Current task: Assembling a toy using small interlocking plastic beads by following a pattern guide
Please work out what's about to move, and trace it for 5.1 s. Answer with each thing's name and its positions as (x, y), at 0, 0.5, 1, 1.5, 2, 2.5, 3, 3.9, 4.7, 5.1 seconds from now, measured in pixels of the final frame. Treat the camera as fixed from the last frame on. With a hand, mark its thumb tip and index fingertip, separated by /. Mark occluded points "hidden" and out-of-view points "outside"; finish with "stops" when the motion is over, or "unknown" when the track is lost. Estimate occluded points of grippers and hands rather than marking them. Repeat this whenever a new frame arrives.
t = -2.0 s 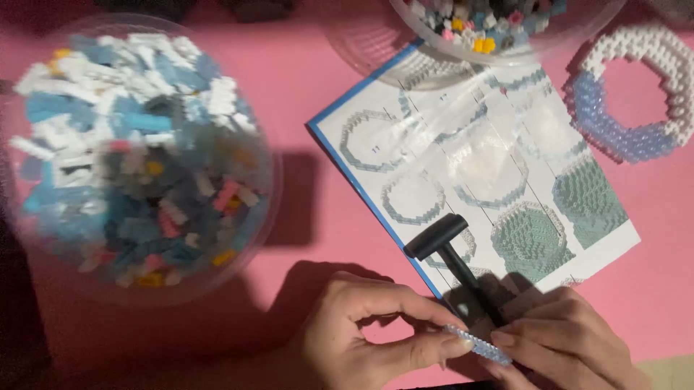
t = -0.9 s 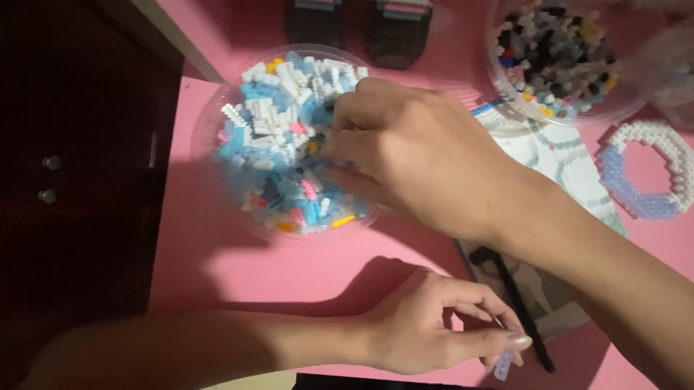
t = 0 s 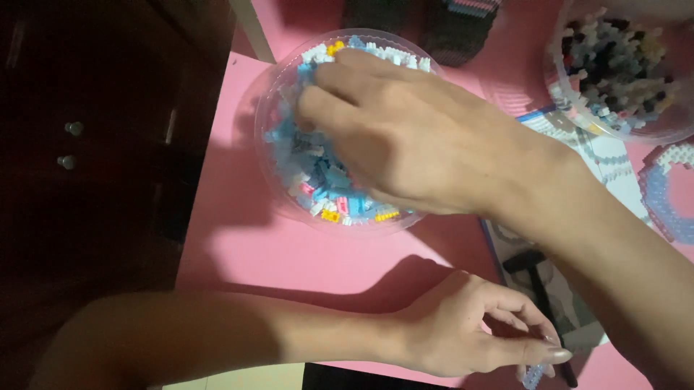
translucent blue bead strip assembly: (534, 375) (539, 371) (548, 375) (566, 331) (558, 307) (559, 328) (560, 327) (553, 345) (557, 341) (558, 359)
small translucent blue brick: hidden hidden hidden hidden hidden hidden (612, 314) (551, 337) (565, 338) (570, 351)
left hand: (556, 356)/(554, 349) (557, 355)/(555, 345) (561, 362)/(562, 355) (565, 319)/(557, 318) (551, 294)/(542, 296) (561, 317)/(554, 318) (562, 317)/(557, 316) (556, 347)/(557, 325) (562, 355)/(561, 333) (572, 366)/(575, 354)
right hand: (344, 127)/(339, 134) (318, 127)/(343, 125) (381, 132)/(420, 133) (616, 211)/(611, 208) (588, 277)/(598, 266) (584, 276)/(603, 267) (598, 322)/(598, 316) (577, 350)/(552, 336) (558, 344)/(561, 322) (570, 353)/(561, 350)

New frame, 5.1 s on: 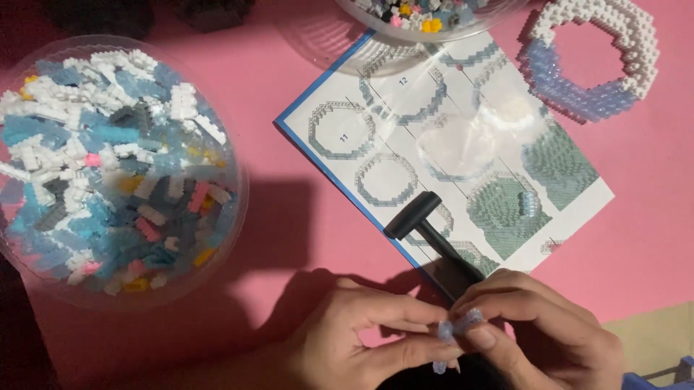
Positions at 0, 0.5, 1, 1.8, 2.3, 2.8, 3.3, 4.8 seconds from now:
left hand: (454, 352)/(466, 327) (459, 345)/(474, 350) (453, 355)/(469, 340) (458, 355)/(476, 337) (452, 352)/(477, 332) (446, 324)/(468, 341) (446, 323)/(468, 342) (456, 335)/(466, 343)
right hand: (466, 324)/(462, 319) (480, 330)/(467, 314) (470, 333)/(457, 319) (471, 328)/(459, 319) (464, 326)/(457, 318) (467, 320)/(455, 315) (463, 318)/(452, 318) (469, 318)/(456, 322)

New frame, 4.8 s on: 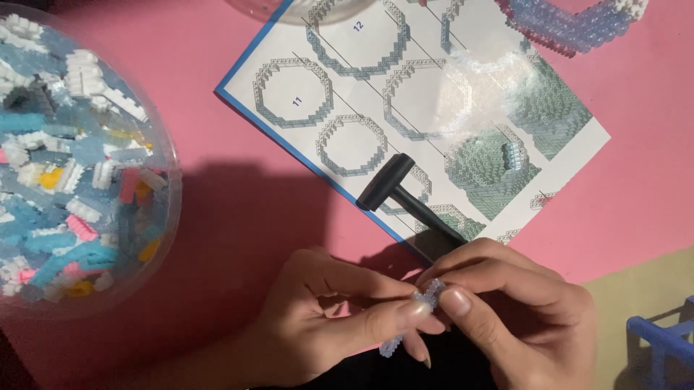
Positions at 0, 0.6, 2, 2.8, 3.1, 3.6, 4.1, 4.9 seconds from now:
translucent blue bead strip assembly: (402, 325) (425, 317) (384, 228) (379, 237) stops
small translucent blue brick: (434, 290) (441, 309) hidden hidden hidden hidden hidden hidden
small translucent blue brick: (514, 155) (514, 155) (528, 151) (450, 274) (425, 274) (423, 275) (420, 276) (415, 276)
left hand: (425, 314)/(439, 320) (433, 339)/(438, 316) (397, 264)/(384, 239) (394, 263)/(383, 269) (395, 264)/(399, 265) (390, 265)/(385, 266) (399, 267)/(396, 275) (395, 264)/(398, 277)
right hand: (444, 292)/(432, 297) (444, 311)/(430, 309) (544, 153)/(544, 151) (448, 292)/(472, 260) (428, 287)/(440, 266) (410, 289)/(433, 262) (411, 297)/(430, 259) (405, 296)/(422, 258)

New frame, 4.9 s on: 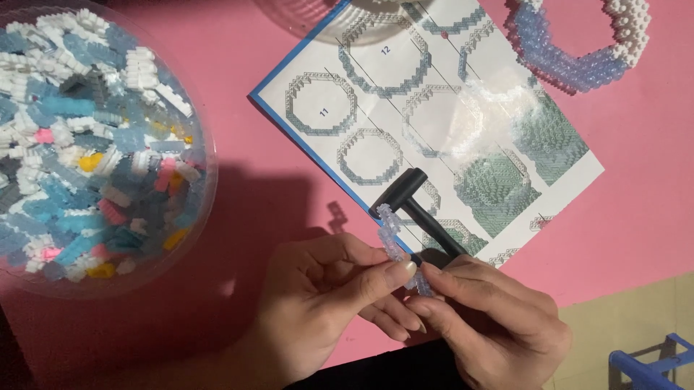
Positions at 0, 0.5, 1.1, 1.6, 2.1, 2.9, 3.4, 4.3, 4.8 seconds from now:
translucent blue bead strip assembly: (393, 245) (392, 242) (390, 237) (388, 234) (387, 236) (388, 242) (378, 235) (386, 247) (388, 250)
small translucent blue brick: (422, 284) (418, 281) hidden hidden hidden hidden (329, 364) (424, 304) (442, 286)
left hand: (407, 268)/(408, 282) (408, 266)/(408, 283) (397, 260)/(405, 272) (396, 257)/(405, 266) (395, 263)/(398, 271) (396, 265)/(397, 290) (383, 254)/(386, 267) (401, 264)/(410, 277) (402, 268)/(415, 278)
right hand: (410, 303)/(429, 267) (403, 301)/(425, 266) (409, 276)/(417, 271) (406, 271)/(411, 269) (409, 273)/(414, 279) (473, 272)/(481, 266) (311, 378)/(328, 339) (432, 311)/(420, 279) (452, 298)/(448, 291)

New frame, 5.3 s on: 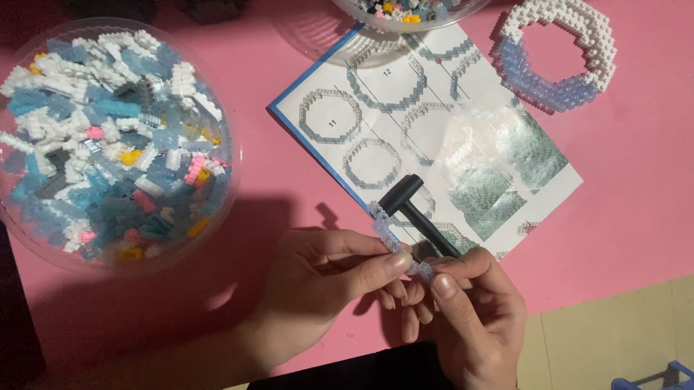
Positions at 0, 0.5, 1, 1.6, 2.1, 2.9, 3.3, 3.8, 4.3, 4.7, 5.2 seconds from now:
translucent blue bead strip assembly: (390, 239) (388, 240) (387, 237) (386, 237) (384, 234) (387, 234) (387, 234) (393, 235) (396, 247) (418, 272) (425, 257)
small translucent blue brick: (426, 272) (418, 265) (418, 264) (416, 262) (410, 261) (411, 259) (408, 260) hidden hidden hidden hidden
left hand: (403, 258)/(409, 280) (399, 262)/(405, 274) (397, 265)/(398, 276) (398, 265)/(405, 268) (395, 258)/(394, 275) (402, 254)/(387, 279) (393, 249)/(395, 269) (398, 246)/(401, 265) (406, 267)/(408, 276) (418, 287)/(419, 277) (422, 258)/(413, 233)
right hand: (440, 280)/(435, 289) (437, 274)/(434, 282) (439, 270)/(431, 281) (436, 268)/(432, 279) (423, 268)/(425, 277) (421, 270)/(431, 280) (418, 272)/(427, 278) (414, 274)/(440, 254) (420, 273)/(439, 266) (410, 291)/(437, 277) (442, 263)/(464, 240)

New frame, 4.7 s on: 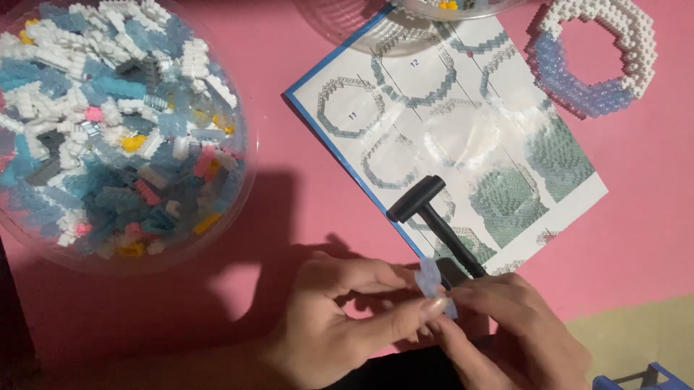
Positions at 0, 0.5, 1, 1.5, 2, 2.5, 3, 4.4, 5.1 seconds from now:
translucent blue bead strip assembly: (435, 288) (444, 273) (438, 263) (451, 261) (433, 262) (436, 262) (437, 271) (412, 283) (413, 265)
left hand: (436, 307)/(436, 294) (444, 277)/(435, 250) (441, 278)/(436, 256) (442, 281)/(432, 267) (438, 277)/(417, 263) (439, 280)/(430, 272) (440, 292)/(430, 269) (440, 295)/(448, 267) (440, 271)/(448, 247)
right hand: (425, 307)/(454, 294) (459, 278)/(483, 255) (486, 272)/(477, 255) (463, 304)/(482, 246) (496, 336)/(469, 262) (510, 317)/(459, 270) (476, 328)/(452, 266) (461, 292)/(458, 272) (458, 282)/(459, 264)

